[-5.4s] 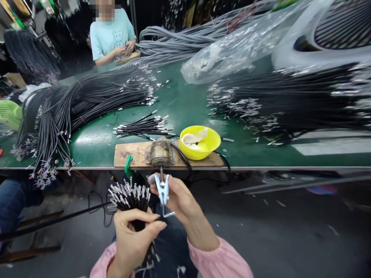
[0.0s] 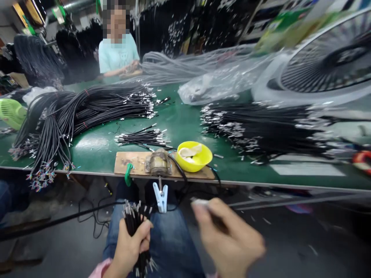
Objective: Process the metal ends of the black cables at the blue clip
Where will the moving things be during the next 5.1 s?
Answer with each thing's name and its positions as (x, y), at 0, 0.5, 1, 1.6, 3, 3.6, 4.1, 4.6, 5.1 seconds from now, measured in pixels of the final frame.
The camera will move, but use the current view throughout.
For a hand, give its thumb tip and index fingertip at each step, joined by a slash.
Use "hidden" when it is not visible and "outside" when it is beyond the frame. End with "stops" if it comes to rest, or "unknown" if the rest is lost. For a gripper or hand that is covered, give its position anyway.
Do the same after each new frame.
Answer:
bundle of short black cables: (138, 232) (140, 238) (142, 236) (141, 232) hidden (133, 225) (136, 231) (143, 245) (142, 242)
left hand: (147, 221)/(146, 225) (154, 232)/(147, 226) (154, 225)/(156, 237) (161, 229)/(153, 230) unknown
right hand: (198, 194)/(197, 205) (159, 217)/(161, 233) (163, 219)/(156, 220) (166, 220)/(159, 224) (165, 204)/(159, 195) (163, 186)/(156, 196) (169, 202)/(165, 206) (156, 223)/(157, 234) (160, 223)/(158, 237)

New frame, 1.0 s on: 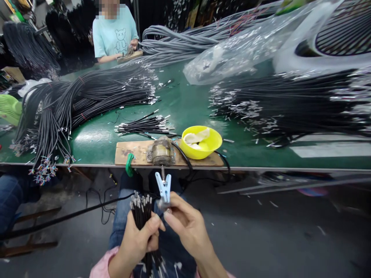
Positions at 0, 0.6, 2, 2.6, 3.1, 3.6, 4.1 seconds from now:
bundle of short black cables: (145, 224) (143, 221) hidden (136, 214) (139, 219) (147, 232) (145, 229)
left hand: (157, 214)/(159, 224) (164, 217)/(156, 218) unknown
right hand: (166, 208)/(159, 209) (169, 210)/(162, 213) (169, 193)/(162, 184) (166, 175)/(159, 186) (173, 190)/(168, 195) (159, 212)/(160, 223) (163, 212)/(162, 225)

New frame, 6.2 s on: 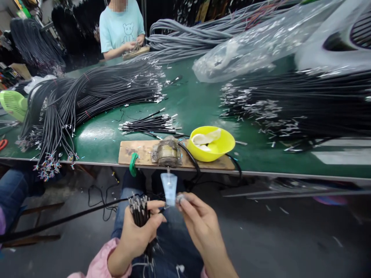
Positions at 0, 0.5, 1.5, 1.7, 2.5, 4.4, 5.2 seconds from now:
bundle of short black cables: (142, 219) (143, 224) (146, 224) (147, 224) (141, 213) hidden (147, 224)
left hand: (162, 214)/(166, 210) (159, 219)/(157, 217) (167, 224)/(155, 219) (165, 216)/(162, 223) (167, 210)/(163, 212) unknown
right hand: (178, 200)/(176, 204) (167, 210)/(166, 221) (170, 209)/(168, 216) (173, 211)/(168, 216) (171, 175)/(162, 183) unknown

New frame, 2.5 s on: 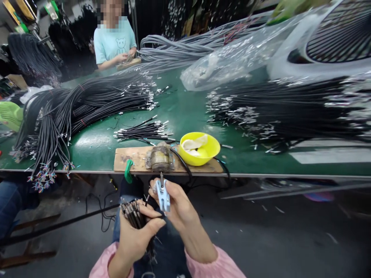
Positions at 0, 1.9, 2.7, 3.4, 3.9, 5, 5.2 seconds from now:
bundle of short black cables: (137, 221) hidden (145, 233) (145, 234) (143, 230) (140, 224) (139, 231)

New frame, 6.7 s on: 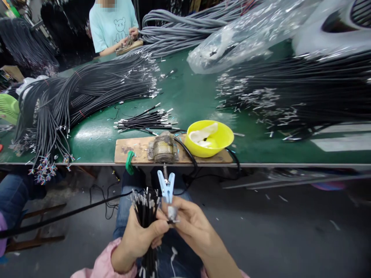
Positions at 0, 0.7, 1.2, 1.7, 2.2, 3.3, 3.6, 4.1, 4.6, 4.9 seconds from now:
bundle of short black cables: (147, 224) (140, 212) (139, 222) (142, 227) (145, 223) (139, 212) (140, 213) (146, 225) (143, 224) (143, 223)
left hand: (166, 218)/(162, 221) (165, 205)/(160, 211) (162, 212)/(162, 211) (158, 216)/(155, 219) (161, 217)/(160, 227) (164, 210)/(158, 210) (165, 211)/(160, 211) (168, 224)/(163, 222) (159, 218)/(157, 226) (164, 220)/(158, 228)
right hand: (172, 215)/(167, 219) (170, 172)/(155, 183) (176, 192)/(172, 193) (167, 207)/(165, 220) (166, 209)/(165, 216) (168, 172)/(154, 175) (175, 170)/(158, 180) (159, 212)/(157, 216) (163, 209)/(154, 214) (162, 208)/(159, 212)

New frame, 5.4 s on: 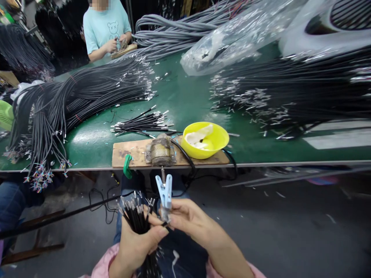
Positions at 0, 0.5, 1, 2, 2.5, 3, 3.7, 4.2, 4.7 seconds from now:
bundle of short black cables: (139, 224) (137, 221) (142, 228) (140, 226) (138, 215) (138, 224) (141, 221) (149, 221) (144, 237)
left hand: (164, 225)/(161, 228) (156, 220)/(153, 226) (160, 221)/(159, 230) (166, 227)/(158, 226) (165, 212)/(157, 213) (159, 215)/(158, 213) (146, 196)/(148, 194) (148, 201)/(154, 201) (158, 226)/(159, 228)
right hand: (166, 217)/(162, 219) (170, 215)/(155, 207) (172, 197)/(175, 218) (168, 194)/(169, 204) (164, 179)/(154, 184) (181, 263)/(177, 275) (141, 246)/(140, 213) (165, 217)/(153, 216) (156, 215)/(159, 224)

